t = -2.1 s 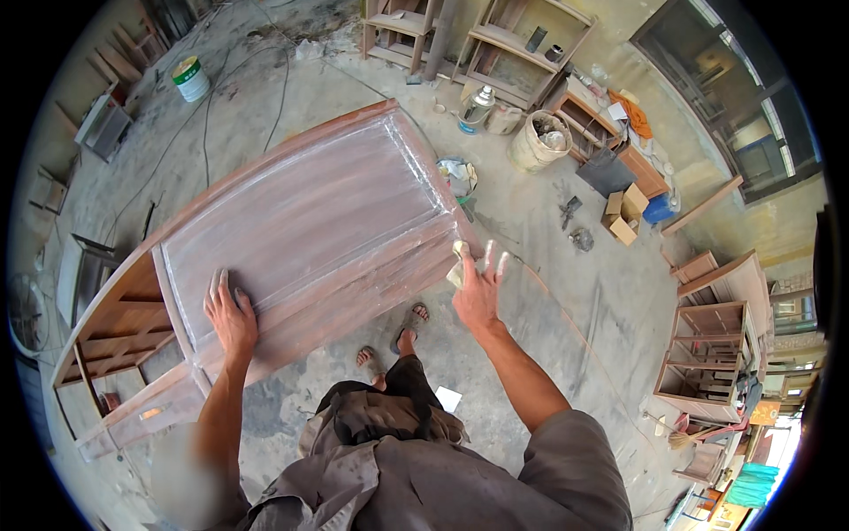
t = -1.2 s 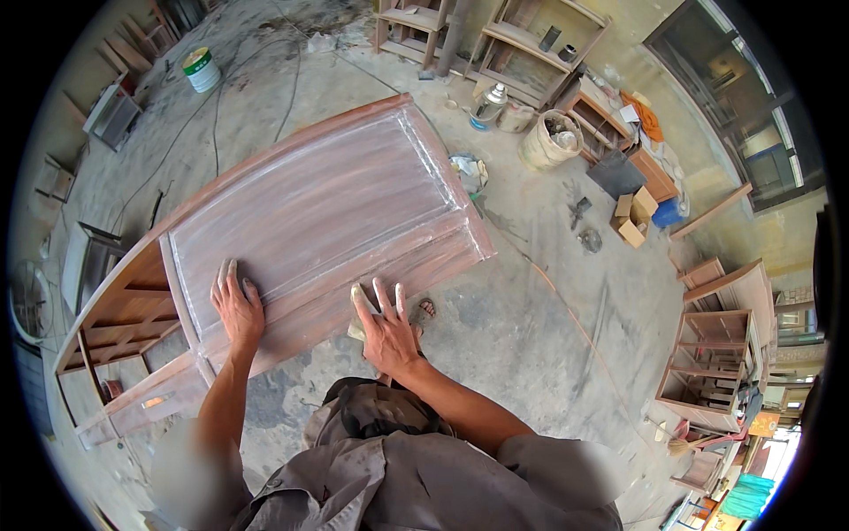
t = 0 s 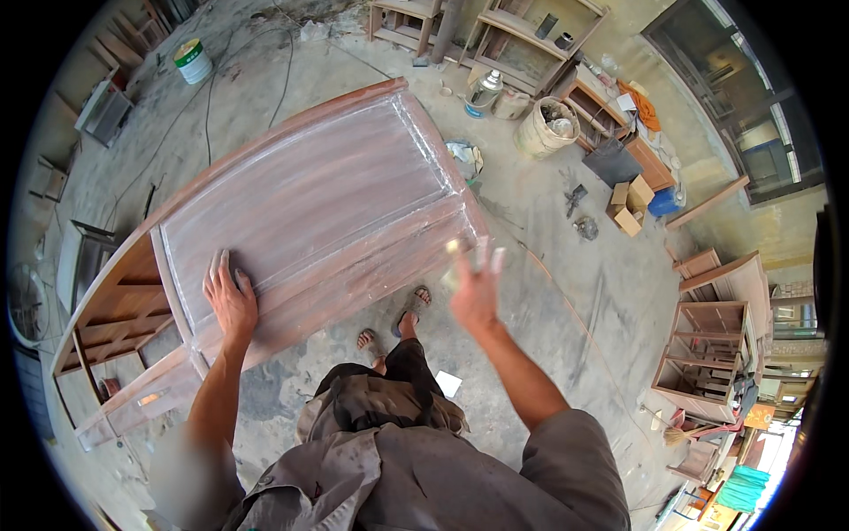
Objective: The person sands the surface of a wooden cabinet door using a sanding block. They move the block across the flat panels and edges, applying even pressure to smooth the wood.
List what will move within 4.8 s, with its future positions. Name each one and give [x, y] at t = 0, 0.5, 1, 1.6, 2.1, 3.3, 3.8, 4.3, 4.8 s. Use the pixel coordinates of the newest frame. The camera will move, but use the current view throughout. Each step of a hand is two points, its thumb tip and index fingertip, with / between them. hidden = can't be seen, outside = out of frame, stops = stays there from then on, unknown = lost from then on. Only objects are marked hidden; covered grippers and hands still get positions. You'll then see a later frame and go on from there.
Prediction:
white folded sanding pad: [450, 277] [406, 314] [447, 282] [355, 333] [295, 377] [194, 445] [136, 385] [175, 219] [154, 246]
orange-handled scraper knife: [150, 398] [150, 398] [150, 398] [150, 398] [150, 398] hidden [175, 308] [224, 311] [178, 315]
left hand: [238, 275]/[224, 253] [237, 275]/[223, 252] [240, 276]/[225, 252] [343, 350]/[343, 329] [282, 387]/[293, 370] [190, 456]/[189, 444] [127, 394]/[127, 376] [181, 231]/[168, 205] [152, 264]/[137, 242]
right hand: [426, 292]/[433, 257] [419, 298]/[425, 264] [419, 307]/[424, 264] [368, 325]/[358, 308] [286, 362]/[291, 367] [177, 388]/[173, 382] [220, 318]/[218, 315] [277, 339]/[273, 331] [227, 345]/[225, 336]

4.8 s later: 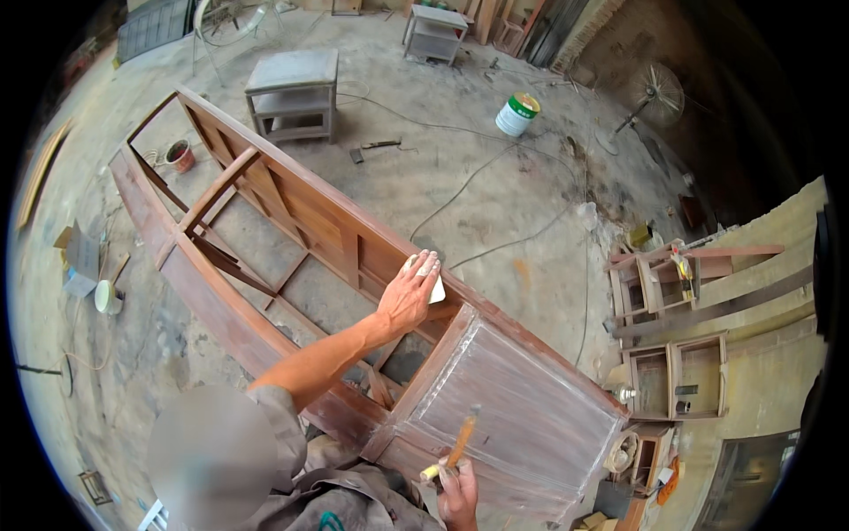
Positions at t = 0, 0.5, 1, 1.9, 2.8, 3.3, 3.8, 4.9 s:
white folded sanding pad: [432, 284] [373, 258] [393, 271] [433, 296] [466, 291] [469, 302] [473, 314] [401, 264]
orange-handled scraper knife: [462, 442] [460, 433] [457, 431] [625, 484] outside [563, 499] hidden [465, 438]
left hand: [409, 285]/[426, 256] [367, 261]/[397, 242] [374, 268]/[408, 258] [412, 289]/[451, 286] [462, 293]/[487, 291] [472, 318]/[501, 318] [456, 316]/[484, 305] [387, 266]/[414, 244]
right hand: [444, 473]/[443, 462] [434, 466]/[434, 451] [434, 459]/[434, 450] [568, 504]/[561, 489] outside outside [451, 480]/[470, 460] [468, 461]/[476, 449]

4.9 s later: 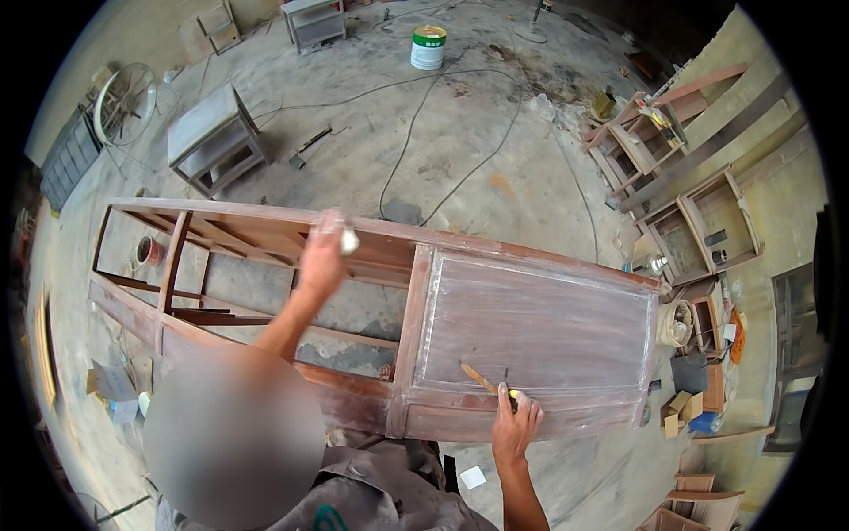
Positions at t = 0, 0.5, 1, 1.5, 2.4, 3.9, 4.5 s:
white folded sanding pad: [348, 240] [462, 271] [482, 273] [410, 244] [492, 280] [532, 277] [544, 362]
left hand: [338, 248]/[349, 216] [427, 272]/[446, 242] [461, 282]/[476, 249] [418, 258]/[420, 226] [476, 286]/[503, 260] [513, 284]/[536, 255] [531, 375]/[524, 370]
right hand: [503, 401]/[506, 387] [468, 505]/[475, 499] [481, 484]/[483, 479] [508, 474]/[507, 470] [526, 481]/[524, 477] unknown

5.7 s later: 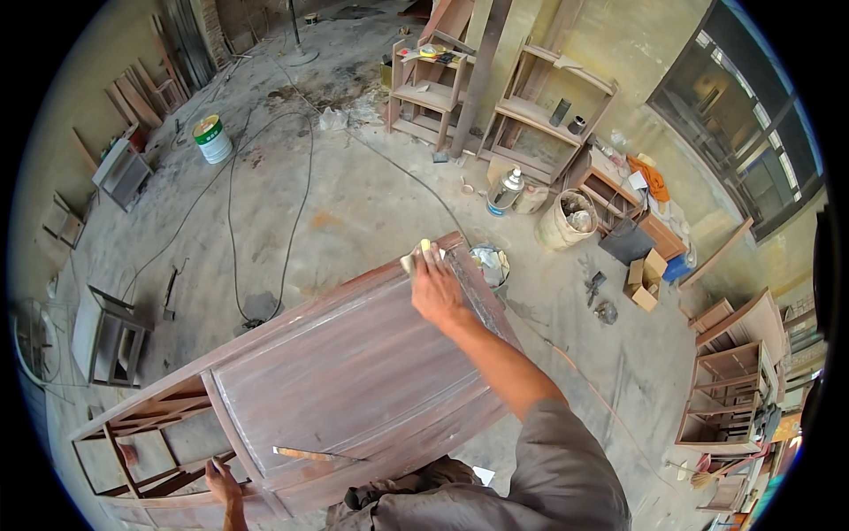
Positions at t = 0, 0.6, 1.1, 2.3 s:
white folded sanding pad: [411, 262] [360, 295] [383, 276] [425, 245]
right hand: [432, 265]/[433, 245] [389, 293]/[385, 268] [387, 295]/[380, 278] [431, 258]/[437, 239]

